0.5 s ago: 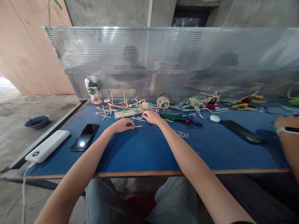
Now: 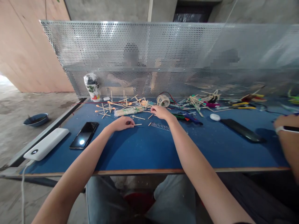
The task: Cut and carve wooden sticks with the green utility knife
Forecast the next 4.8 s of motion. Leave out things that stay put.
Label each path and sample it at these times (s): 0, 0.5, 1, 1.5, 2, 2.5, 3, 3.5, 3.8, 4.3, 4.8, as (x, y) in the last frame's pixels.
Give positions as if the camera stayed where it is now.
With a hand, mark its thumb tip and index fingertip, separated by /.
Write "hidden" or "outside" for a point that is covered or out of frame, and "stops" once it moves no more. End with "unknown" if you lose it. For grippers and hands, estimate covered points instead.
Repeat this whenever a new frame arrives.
wooden stick: (139, 118) (139, 118) (139, 118) (136, 117) (127, 111) (128, 112) (129, 115) (129, 115) (131, 116) stops
right hand: (150, 115)/(150, 111) (151, 116)/(152, 113) (148, 117)/(148, 114) (140, 120)/(140, 118) (156, 115)/(156, 113) (145, 114)/(145, 111) (149, 111)/(150, 108) (147, 114)/(147, 111) (147, 114)/(147, 112) (148, 121)/(147, 120) (145, 121)/(145, 120)

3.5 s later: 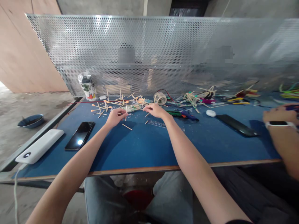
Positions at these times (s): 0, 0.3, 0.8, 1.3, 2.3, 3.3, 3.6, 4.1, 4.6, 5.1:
short wooden stick piece: (147, 122) (147, 122) (147, 122) (143, 120) (132, 118) (132, 122) stops
short wooden stick piece: (148, 114) (148, 114) (148, 114) (148, 114) (148, 114) (148, 114) (147, 115) (146, 119) (135, 114) (132, 115)
right hand: (144, 112)/(144, 110) (145, 113)/(144, 110) (145, 119)/(145, 118) (142, 119)/(143, 118) (139, 112)/(140, 111) (151, 116)/(152, 114) (147, 116)/(147, 113) (146, 118)/(146, 115) (131, 114)/(130, 112) (131, 112)/(131, 113)

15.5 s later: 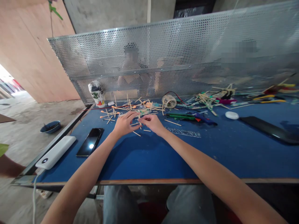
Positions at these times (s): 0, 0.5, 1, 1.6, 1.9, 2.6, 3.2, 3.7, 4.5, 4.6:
wooden stick: (136, 133) (136, 133) (135, 128) (144, 116) hidden hidden hidden hidden (145, 122) (145, 122)
short wooden stick piece: (140, 119) hidden hidden (135, 125) stops
left hand: (141, 125)/(140, 114) (132, 116)/(129, 107) (133, 118)/(129, 110) (136, 127)/(136, 122) stops
right hand: (138, 119)/(140, 122) (136, 127)/(142, 129) (139, 131)/(139, 127) (143, 122)/(145, 118) (143, 124)/(144, 119) (141, 129)/(141, 124) (139, 129)/(139, 124) (139, 129)/(140, 124) (157, 109)/(161, 101) (156, 110)/(159, 104)

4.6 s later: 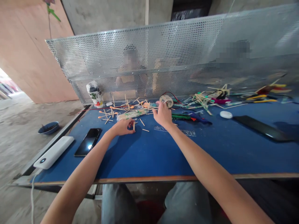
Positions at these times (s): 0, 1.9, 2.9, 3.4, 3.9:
wooden stick: (142, 122) (142, 122) (147, 130) (149, 129) (150, 127)
left hand: (134, 128)/(135, 124) (133, 123)/(132, 119) (141, 131)/(141, 127) (137, 133)/(137, 130) (134, 128)/(134, 125)

